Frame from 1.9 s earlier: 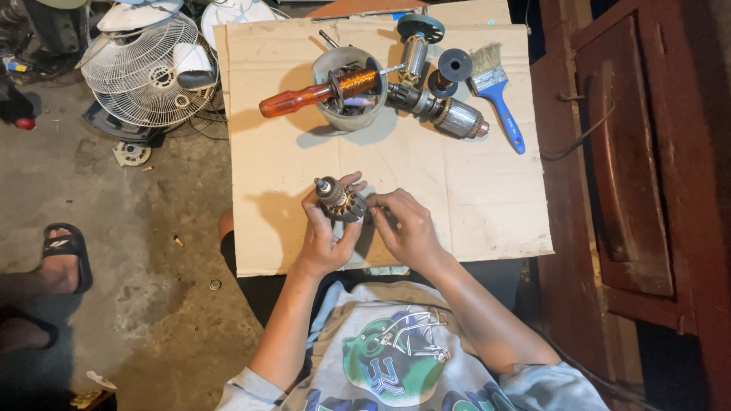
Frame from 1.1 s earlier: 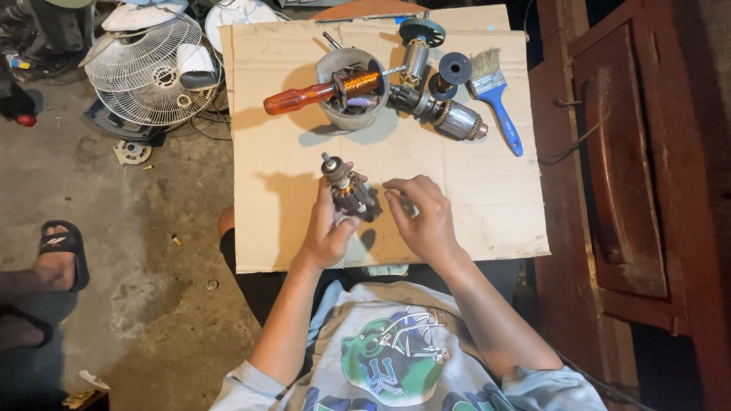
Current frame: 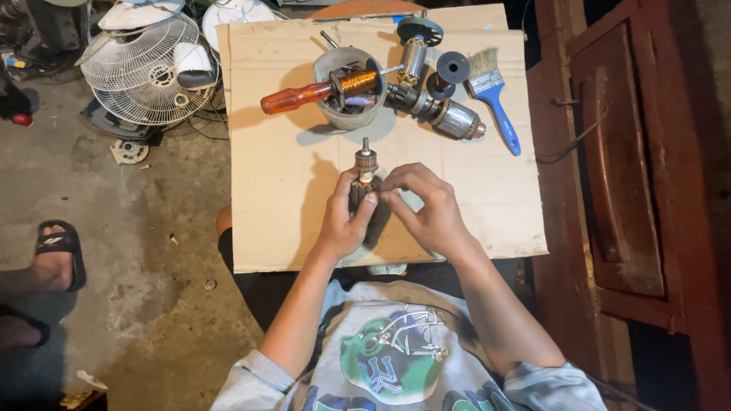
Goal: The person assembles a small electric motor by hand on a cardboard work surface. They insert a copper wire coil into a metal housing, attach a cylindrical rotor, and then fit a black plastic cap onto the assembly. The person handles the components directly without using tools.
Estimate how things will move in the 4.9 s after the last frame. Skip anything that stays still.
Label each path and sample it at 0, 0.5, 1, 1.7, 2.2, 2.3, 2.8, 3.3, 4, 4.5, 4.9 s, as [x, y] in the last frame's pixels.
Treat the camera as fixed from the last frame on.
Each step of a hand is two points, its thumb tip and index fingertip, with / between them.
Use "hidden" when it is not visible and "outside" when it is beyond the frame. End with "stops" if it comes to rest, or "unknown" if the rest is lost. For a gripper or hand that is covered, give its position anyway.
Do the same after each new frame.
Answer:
motor armature with copper windings: [364, 186] [359, 188] [367, 189] [368, 194] [364, 196] [362, 195] [359, 191] [353, 204] [362, 204] [355, 202] [347, 199]
left hand: [369, 195]/[368, 176] [358, 200]/[368, 175] [370, 207]/[375, 181] [369, 209]/[376, 183] [365, 214]/[376, 189] [364, 213]/[373, 184] [365, 213]/[359, 178] [349, 229]/[367, 183] [349, 227]/[367, 180] [366, 220]/[369, 191] [356, 210]/[360, 187]
right hand: [386, 193]/[383, 188] [401, 189]/[396, 176] [388, 188]/[376, 183] [403, 180]/[400, 178] [384, 195]/[381, 190] [387, 193]/[385, 190] [389, 200]/[384, 198] [394, 207]/[388, 205] [385, 195]/[381, 191] [388, 196]/[387, 198] [373, 206]/[373, 206]

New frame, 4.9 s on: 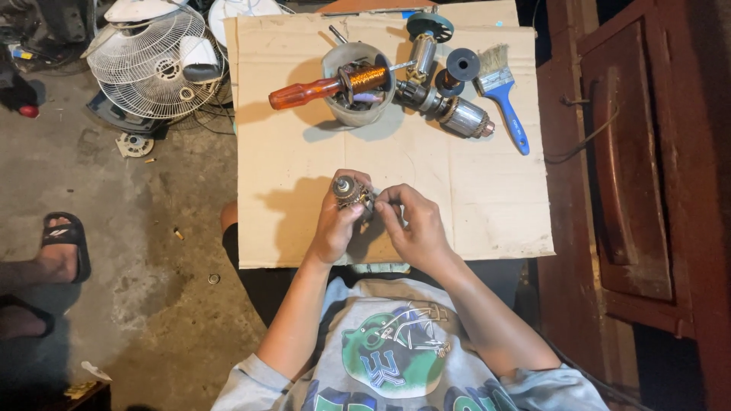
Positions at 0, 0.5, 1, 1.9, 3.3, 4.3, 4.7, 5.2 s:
motor armature with copper windings: [354, 196] [360, 192] [371, 184] [376, 184] [384, 170] [392, 180] [391, 181] [393, 201]
left hand: [363, 207]/[368, 184] [359, 206]/[362, 180] [369, 204]/[368, 165] [384, 209]/[373, 165] [386, 201]/[368, 166] [388, 203]/[381, 157] [389, 203]/[396, 176] [393, 229]/[397, 183]
right hand: [380, 204]/[380, 204] [375, 212]/[381, 207] [411, 228]/[409, 200] [409, 199]/[404, 186] [398, 176]/[406, 170] [405, 173]/[412, 176] [417, 175]/[420, 174] [424, 188]/[428, 188]

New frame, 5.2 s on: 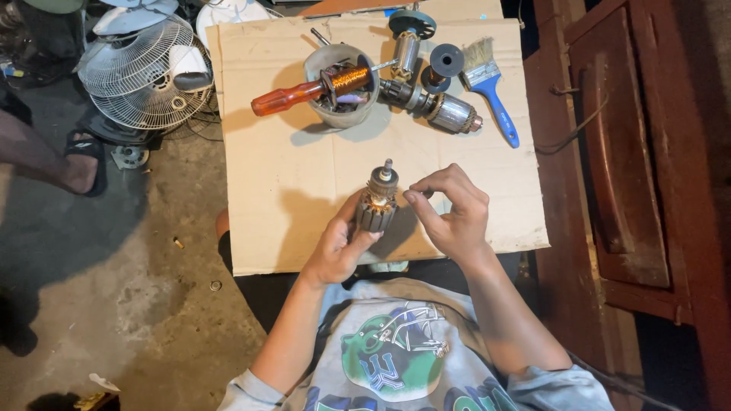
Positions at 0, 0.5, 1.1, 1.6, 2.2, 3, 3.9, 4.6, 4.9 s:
motor armature with copper windings: [378, 203] [375, 205] [364, 185] [362, 186] [372, 182] [358, 180] [367, 183] [373, 194] [378, 197]
left hand: [379, 231]/[382, 185] [379, 232]/[379, 189] [375, 211]/[370, 172] [375, 212]/[373, 173] [376, 210]/[362, 170] [365, 204]/[342, 163] [374, 206]/[355, 165] [370, 216]/[364, 177] [371, 220]/[371, 179]
right hand: [406, 189]/[411, 189] [404, 199]/[406, 201] [388, 207]/[383, 204] [382, 216]/[376, 209] [394, 212]/[391, 206] [389, 218]/[383, 214] [386, 206]/[377, 204] [394, 194]/[398, 190] [401, 188]/[407, 185]

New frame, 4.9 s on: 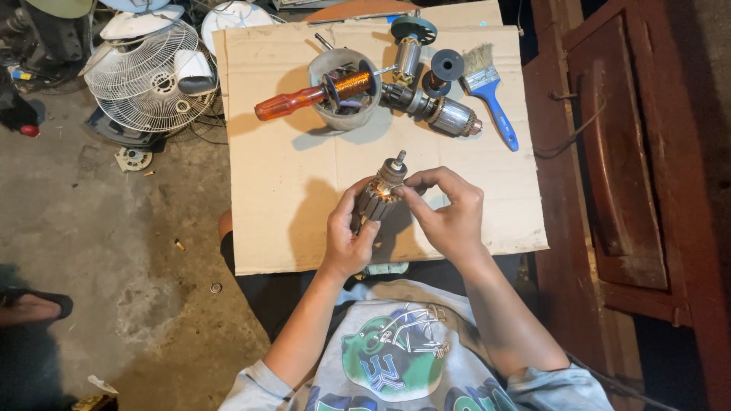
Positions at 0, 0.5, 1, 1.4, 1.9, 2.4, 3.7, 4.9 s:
motor armature with copper windings: [380, 196] [372, 203] [355, 182] [358, 178] [363, 182] [359, 184] [356, 184] [354, 158]
left hand: [373, 218]/[373, 178] [357, 227]/[373, 186] [347, 193]/[356, 163] [347, 186]/[366, 163] [369, 197]/[353, 169] [370, 204]/[344, 171] [353, 199]/[352, 169] [352, 177]/[341, 147]
right hand: [403, 187]/[409, 183] [399, 194]/[398, 191] [391, 194]/[383, 191] [382, 205]/[375, 204] [384, 215]/[378, 208] [384, 222]/[375, 207] [388, 219]/[375, 199] [378, 179]/[368, 176]

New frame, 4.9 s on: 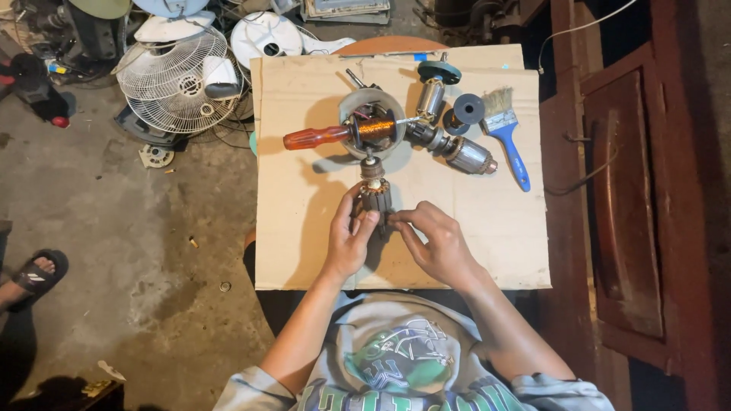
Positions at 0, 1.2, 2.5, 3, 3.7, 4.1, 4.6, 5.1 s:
motor armature with copper windings: [376, 194] [381, 210] [366, 193] [367, 193] [368, 193] [371, 203] [380, 204] [384, 205]
left hand: [373, 212]/[364, 182] [374, 225]/[379, 201] [350, 195]/[375, 184] [351, 205]/[366, 203] [373, 207]/[363, 186] [379, 217]/[364, 189] [387, 224]/[374, 195] [383, 224]/[378, 191]
right hand: [399, 222]/[390, 218] [401, 206]/[409, 203] [388, 222]/[382, 220] [394, 221]/[383, 216] [387, 228]/[380, 220] [390, 230]/[384, 225] [394, 215]/[394, 212] [399, 206]/[410, 202]

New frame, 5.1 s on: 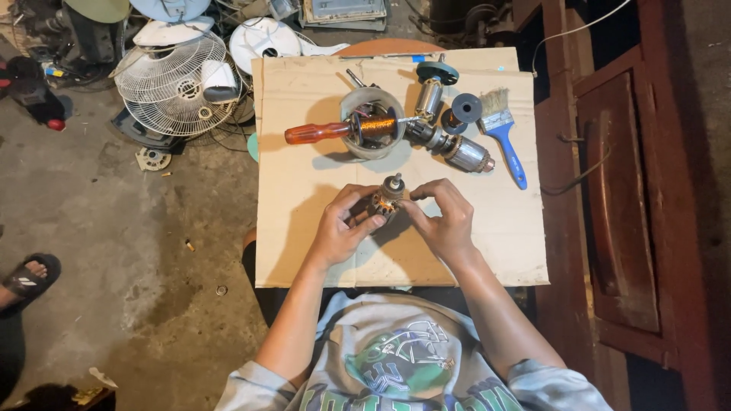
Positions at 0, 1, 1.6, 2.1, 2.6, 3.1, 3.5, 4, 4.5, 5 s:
motor armature with copper windings: [386, 200] [372, 207] [369, 202] [382, 196] [390, 196] [392, 197] [392, 196] [390, 204] [386, 227] [383, 235]
left hand: [385, 218]/[380, 187] [368, 208]/[376, 188] [365, 200]/[363, 181] [393, 192]/[377, 174] [406, 191]/[384, 177] [411, 193]/[385, 182] [406, 193]/[387, 184] [399, 199]/[391, 185] [388, 223]/[386, 205] [381, 230]/[383, 212]
right hand: [401, 199]/[412, 195] [394, 200]/[396, 197] [401, 209]/[395, 203] [395, 223]/[392, 220] [399, 226]/[397, 221] [406, 228]/[411, 222] [414, 212]/[423, 211] [406, 196]/[422, 197] [401, 209]/[410, 202] [398, 216]/[402, 209]

